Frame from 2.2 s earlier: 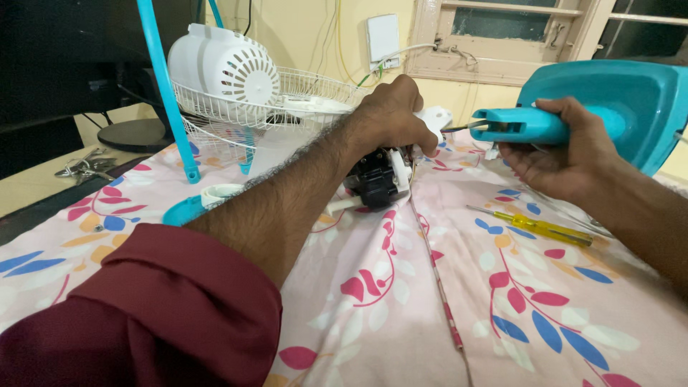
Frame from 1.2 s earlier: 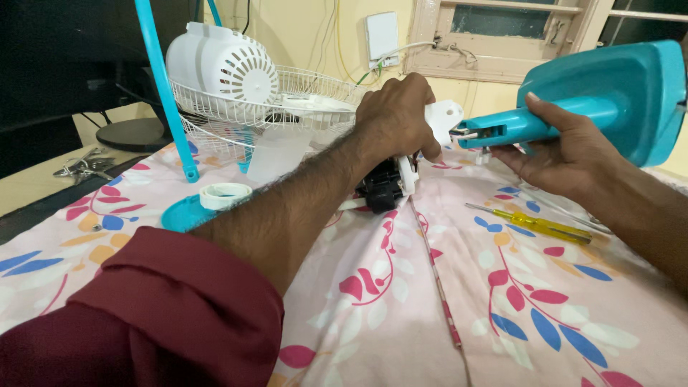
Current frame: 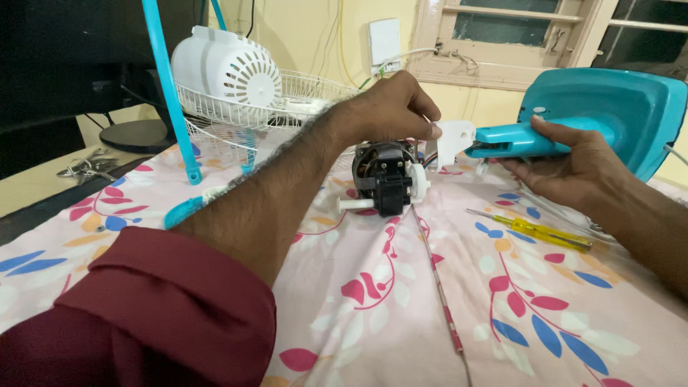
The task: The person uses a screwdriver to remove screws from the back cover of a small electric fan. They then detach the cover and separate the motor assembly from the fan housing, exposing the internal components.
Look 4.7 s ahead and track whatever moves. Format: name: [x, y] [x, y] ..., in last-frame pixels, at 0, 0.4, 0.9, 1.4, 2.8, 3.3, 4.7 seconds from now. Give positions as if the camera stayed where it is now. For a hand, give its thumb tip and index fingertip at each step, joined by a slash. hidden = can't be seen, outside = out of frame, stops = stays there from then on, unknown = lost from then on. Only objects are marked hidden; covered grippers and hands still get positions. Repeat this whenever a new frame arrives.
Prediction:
teal fan base with neck: [593, 125] [593, 119] [594, 112] [587, 109] [580, 119] [584, 112] [610, 111]
left hand: [433, 134]/[430, 116] [440, 156]/[424, 125] [438, 178]/[429, 129] [438, 169]/[423, 134] [437, 157]/[417, 126] [437, 160]/[420, 129] [439, 169]/[428, 135]
right hand: [533, 121]/[528, 137] [538, 124]/[536, 137] [540, 120]/[535, 131] [538, 117]/[528, 129] [535, 101]/[522, 124] [531, 104]/[523, 126] [577, 92]/[551, 135]

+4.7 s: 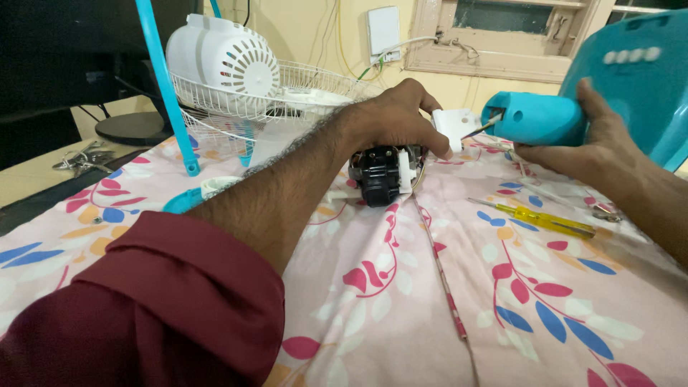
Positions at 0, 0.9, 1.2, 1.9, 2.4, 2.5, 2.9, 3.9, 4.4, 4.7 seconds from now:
teal fan base with neck: [618, 97] [632, 87] [637, 91] [642, 94] [637, 107] stops
fan motor assembly with white bracket: [385, 170] [382, 164] [385, 165] [412, 106] [406, 127] [407, 128] [406, 146] [393, 157] [393, 160] [397, 153]
left hand: [442, 157]/[431, 123] [418, 110]/[354, 138] [429, 151]/[406, 163] [436, 118]/[378, 57] [428, 160]/[380, 97] [429, 164]/[381, 99] [403, 189]/[381, 127] [419, 173]/[428, 115] [434, 155]/[436, 105] [409, 152]/[416, 95]
right hand: [585, 77]/[556, 123] [583, 88]/[565, 111] [576, 95]/[568, 121] [592, 82]/[575, 123] [582, 114]/[574, 127] [578, 116]/[569, 128] [572, 121]/[559, 130] [574, 119]/[559, 136] [576, 121]/[564, 133] [576, 121]/[564, 136]

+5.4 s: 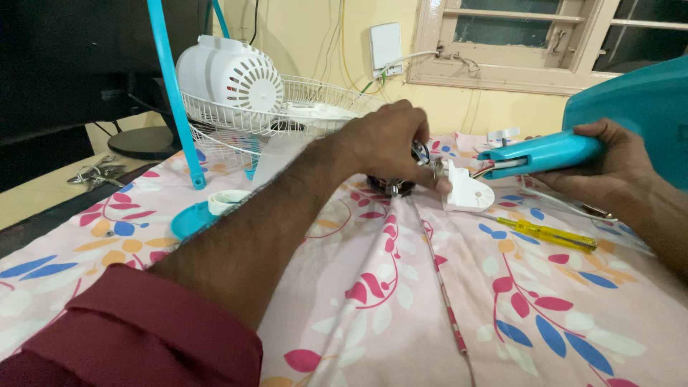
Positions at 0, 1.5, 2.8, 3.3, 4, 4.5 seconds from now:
teal fan base with neck: [627, 116] [625, 118] [611, 114] [613, 110] [636, 139] [636, 139]
fan motor assembly with white bracket: [398, 172] [399, 166] [396, 167] [397, 164] [396, 167] [400, 148]
left hand: [441, 195]/[414, 138] [406, 137]/[425, 121] [405, 131]/[429, 124] [408, 100]/[440, 82] [373, 197]/[407, 120] [394, 175]/[415, 137]
right hand: [570, 131]/[561, 145] [571, 134]/[558, 149] [561, 113]/[551, 146] [547, 124]/[562, 164] [434, 200]/[456, 172] [437, 186]/[449, 147]

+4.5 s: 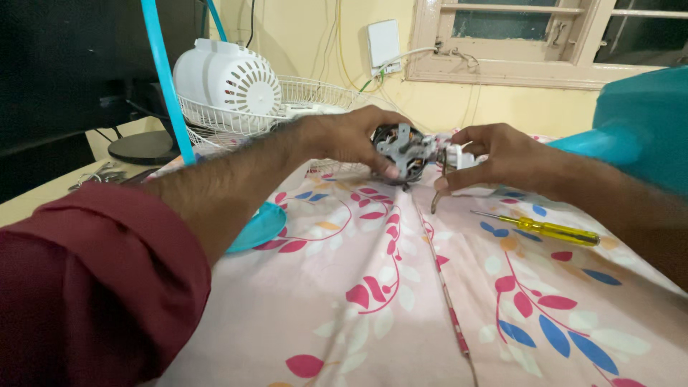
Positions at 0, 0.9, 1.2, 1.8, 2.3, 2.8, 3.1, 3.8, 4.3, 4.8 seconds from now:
teal fan base with neck: [636, 131] [636, 131] [636, 131] [636, 131] [636, 131] [636, 131] [636, 131] [636, 131] [648, 123] [647, 132]
fan motor assembly with white bracket: [401, 152] [413, 147] [415, 147] [412, 147] [416, 147] [410, 145] [417, 137] [411, 165] [403, 184] [402, 177]
left hand: [395, 178]/[415, 140] [403, 94]/[409, 142] [432, 143]/[425, 147] [402, 133]/[401, 146] [407, 128]/[412, 141] [411, 149]/[398, 138] [417, 180]/[403, 110] [379, 169]/[402, 137] [466, 169]/[449, 147] [450, 200]/[459, 167]
right hand: [439, 188]/[450, 149] [452, 170]/[450, 137] [450, 162]/[452, 138] [458, 136]/[461, 125] [463, 138]/[463, 135] [451, 152]/[465, 110] [457, 172]/[466, 107] [456, 200]/[456, 127] [547, 136]/[553, 155] [562, 140]/[569, 166]

